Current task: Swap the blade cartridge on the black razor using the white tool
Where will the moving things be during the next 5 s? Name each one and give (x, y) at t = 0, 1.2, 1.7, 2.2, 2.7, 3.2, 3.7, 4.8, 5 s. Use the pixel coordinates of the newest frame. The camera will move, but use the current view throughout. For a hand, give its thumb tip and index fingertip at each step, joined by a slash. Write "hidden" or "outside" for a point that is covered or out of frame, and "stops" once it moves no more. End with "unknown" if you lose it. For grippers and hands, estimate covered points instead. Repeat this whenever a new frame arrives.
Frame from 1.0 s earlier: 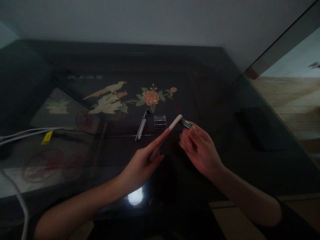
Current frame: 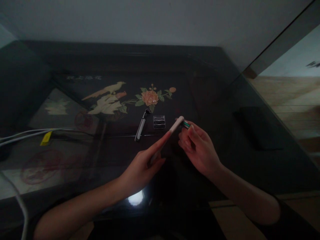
white cleaning brush: (171, 131) (176, 135) (170, 129) (175, 132) (174, 132) (170, 129) (177, 134) (174, 133) (170, 129)
left hand: (163, 160)/(167, 133) (166, 165)/(171, 138) (161, 157)/(166, 132) (163, 161)/(170, 135) (164, 162)/(169, 135) (161, 157)/(167, 131) (165, 165)/(172, 138) (164, 161)/(169, 134) (161, 156)/(167, 131)

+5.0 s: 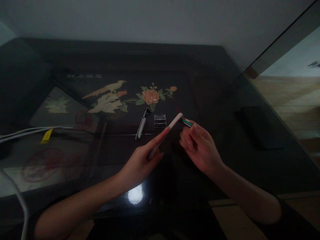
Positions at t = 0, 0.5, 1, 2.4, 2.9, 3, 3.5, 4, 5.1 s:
white cleaning brush: (170, 127) (178, 133) (171, 129) (176, 132) (172, 130) (175, 132) (171, 128) (178, 134) (175, 131)
left hand: (162, 154)/(167, 130) (166, 164)/(172, 136) (163, 156)/(168, 131) (164, 162)/(170, 134) (164, 160)/(167, 133) (165, 163)/(170, 135) (162, 156)/(167, 130) (166, 165)/(174, 137) (164, 159)/(170, 133)
right hand: (189, 124)/(185, 128) (187, 122)/(180, 123) (188, 123)/(184, 127) (188, 124)/(181, 123) (188, 124)/(182, 125) (188, 124)/(181, 123) (189, 124)/(184, 127) (188, 123)/(180, 123) (189, 124)/(182, 125)

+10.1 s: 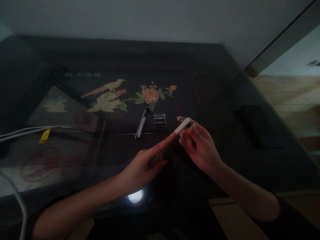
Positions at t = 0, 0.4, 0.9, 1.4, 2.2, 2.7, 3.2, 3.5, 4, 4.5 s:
white cleaning brush: (177, 132) (172, 128) (175, 132) (170, 128) (171, 128) (177, 133) (171, 127) (177, 133) (171, 128) (176, 131)
left hand: (164, 162)/(171, 135) (162, 156)/(166, 131) (164, 161)/(171, 134) (162, 154)/(165, 129) (162, 156)/(166, 131) (166, 164)/(173, 137) (162, 155)/(166, 130) (166, 164)/(173, 136) (162, 156)/(167, 129) (164, 162)/(171, 134)

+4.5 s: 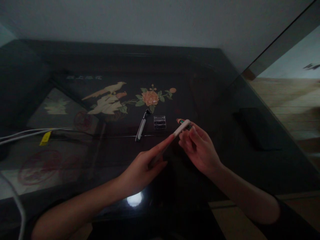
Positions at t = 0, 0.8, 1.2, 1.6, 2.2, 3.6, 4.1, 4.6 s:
white cleaning brush: (175, 133) (176, 134) (170, 130) (176, 135) (175, 134) (156, 128) (170, 143) (152, 128)
razor blade cartridge with green strip: (186, 125) (183, 123) (186, 125) (182, 122) (186, 124) (170, 136) (163, 150) (163, 148)
left hand: (164, 164)/(171, 136) (164, 163)/(172, 137) (162, 158)/(168, 131) (164, 165)/(172, 137) (165, 163)/(173, 137) (159, 148)/(161, 132) (159, 152)/(162, 148) (161, 151)/(159, 146)
right hand: (188, 126)/(181, 125) (188, 126)/(181, 126) (188, 126)/(182, 127) (186, 126)/(180, 126) (187, 126)/(180, 125) (171, 136)/(167, 139) (162, 148)/(158, 154) (161, 146)/(164, 152)

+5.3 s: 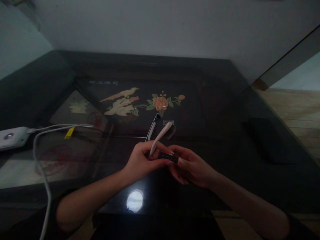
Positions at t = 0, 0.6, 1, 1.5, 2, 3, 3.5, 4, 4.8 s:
white cleaning brush: (159, 136) (159, 138) (158, 138) (159, 128) (172, 137) (174, 137) (174, 137) (176, 138) (180, 142)
razor blade cartridge with green strip: (169, 157) (170, 160) (171, 160) (181, 148) (192, 132) (191, 130) (192, 130) (192, 131) (191, 129)
left hand: (174, 161)/(168, 156) (176, 164)/(171, 159) (177, 166)/(171, 160) (171, 153)/(168, 131) (168, 153)/(172, 133) (172, 153)/(170, 135) (171, 154)/(169, 135) (169, 155)/(173, 135) (171, 160)/(178, 141)
right hand: (177, 159)/(167, 158) (179, 163)/(166, 163) (179, 164)/(165, 163) (187, 152)/(172, 145) (194, 134)/(186, 131) (192, 132)/(186, 130) (193, 131)/(187, 130) (192, 133)/(187, 129) (192, 132)/(187, 127)

